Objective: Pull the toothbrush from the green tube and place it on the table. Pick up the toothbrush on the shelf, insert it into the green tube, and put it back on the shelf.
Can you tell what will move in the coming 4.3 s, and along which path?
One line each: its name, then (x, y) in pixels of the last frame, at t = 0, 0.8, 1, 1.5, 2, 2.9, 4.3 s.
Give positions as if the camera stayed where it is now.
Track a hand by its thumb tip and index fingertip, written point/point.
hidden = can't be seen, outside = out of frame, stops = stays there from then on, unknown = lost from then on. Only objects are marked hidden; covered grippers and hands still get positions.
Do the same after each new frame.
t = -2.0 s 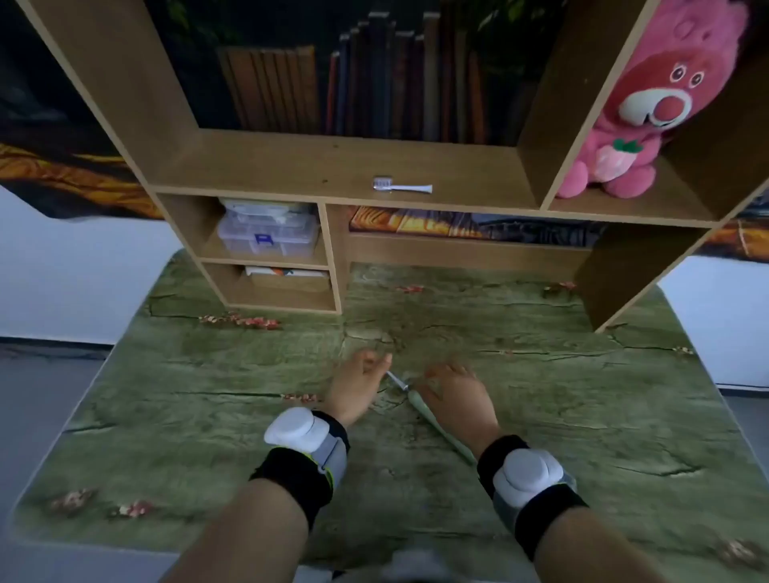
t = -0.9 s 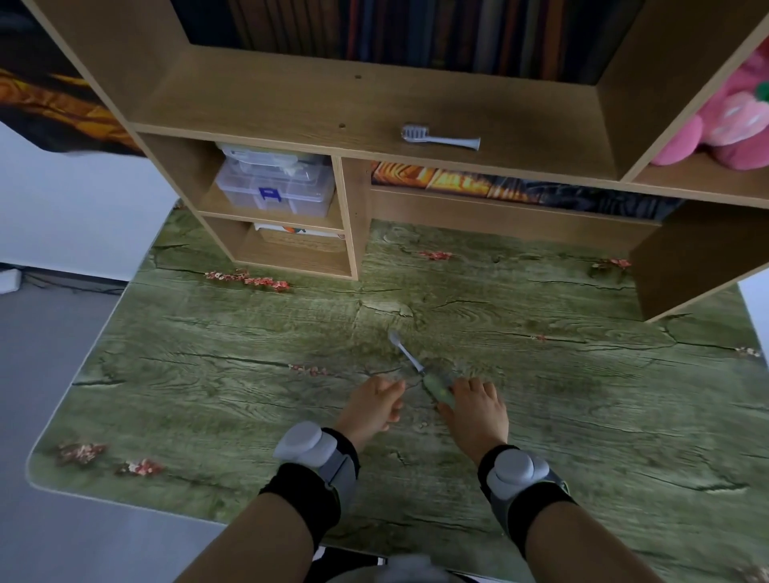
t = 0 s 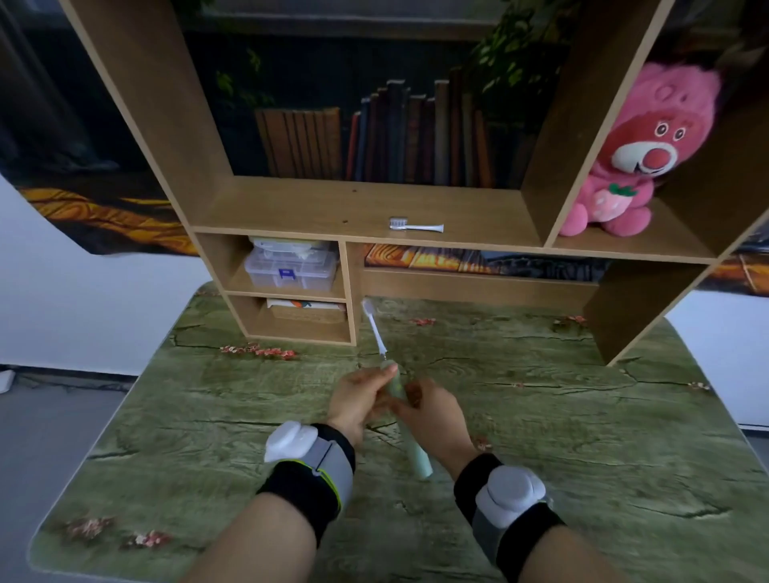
green electric toothbrush handle: (407, 427) (391, 429) (389, 441) (385, 434) (382, 433) (380, 322) (386, 395)
white toothbrush head: (374, 326) (421, 337) (423, 340) (439, 417) (444, 432) (446, 439) (446, 439)
white toothbrush head: (416, 226) (416, 226) (416, 226) (416, 226) (416, 226) (414, 225) (421, 290)
left hand: (398, 369)/(396, 376) (410, 367)/(419, 386) (410, 384)/(421, 398) (395, 388)/(404, 394) (391, 388)/(393, 386) (387, 276)/(390, 275) (404, 349)/(407, 342)
right hand: (389, 398)/(408, 403) (408, 354)/(407, 365) (412, 360)/(411, 366) (443, 439)/(450, 454) (450, 452)/(452, 453) (437, 222)/(437, 216) (410, 302)/(411, 306)

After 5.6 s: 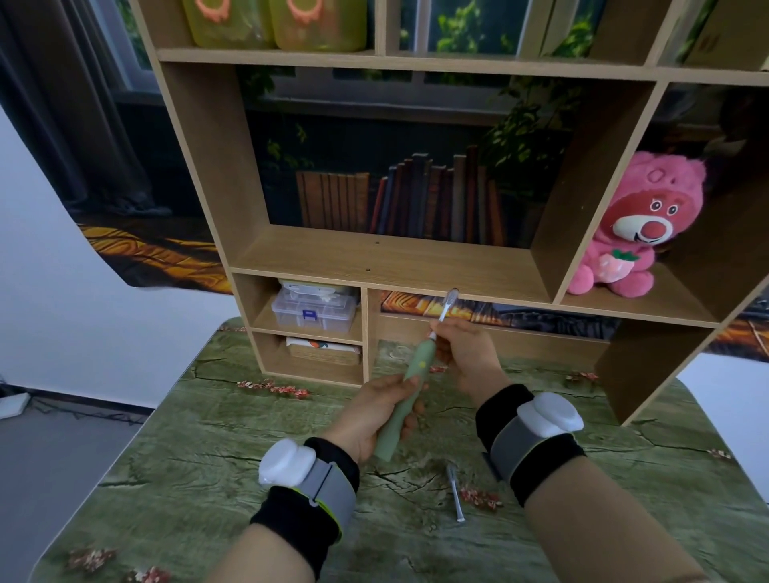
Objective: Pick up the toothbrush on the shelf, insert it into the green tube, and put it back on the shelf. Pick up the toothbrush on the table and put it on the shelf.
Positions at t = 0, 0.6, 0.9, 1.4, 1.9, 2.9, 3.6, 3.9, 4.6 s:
green electric toothbrush handle: (404, 400) (394, 396) (393, 396) (396, 401) (399, 370) (378, 365) stops
white toothbrush head: (455, 493) (455, 493) (455, 493) (455, 493) (455, 493) (455, 493) (455, 493) (455, 493) (447, 479)
white toothbrush head: (445, 310) (430, 307) (434, 308) (435, 312) (410, 330) (384, 329) stops
left hand: (417, 379)/(427, 388) (409, 373)/(418, 383) (407, 379)/(415, 384) (410, 383)/(419, 387) (406, 380)/(394, 359) (387, 369)/(377, 352) (399, 409)/(399, 396) (418, 459)/(418, 457) (417, 477)/(418, 476)
right hand: (428, 325)/(429, 330) (414, 324)/(417, 331) (415, 327)/(417, 333) (414, 334)/(416, 340) (402, 344)/(408, 358) (382, 343)/(386, 352) (411, 394)/(411, 392) (448, 468)/(454, 477) (457, 497)/(461, 513)

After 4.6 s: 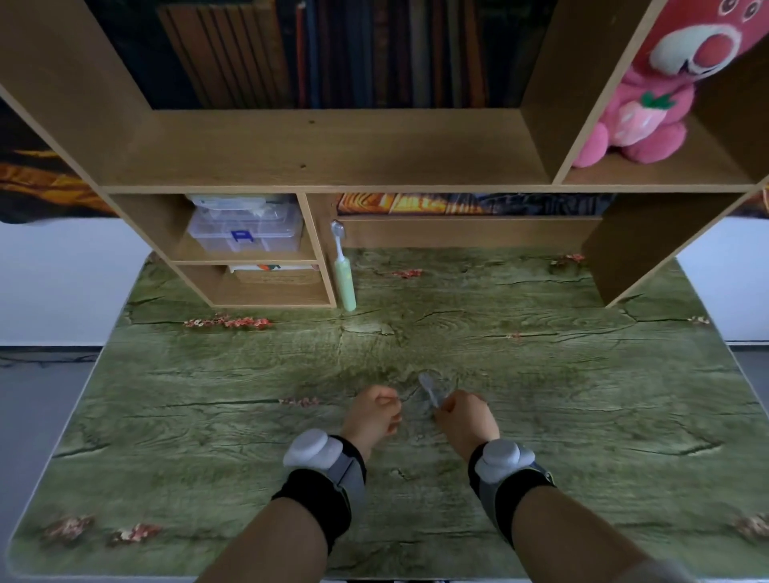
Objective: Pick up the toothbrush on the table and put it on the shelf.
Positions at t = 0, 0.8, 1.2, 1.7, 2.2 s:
white toothbrush head: (431, 392) (405, 200) (398, 165) stops
left hand: (399, 398)/(400, 394) (385, 198)/(384, 185) (380, 168)/(380, 154) (375, 169)/(376, 154) (369, 159)/(358, 138)
right hand: (442, 407)/(447, 424) (440, 208)/(428, 202) (424, 172)/(419, 168) (422, 173)/(418, 168) (427, 167)/(433, 155)

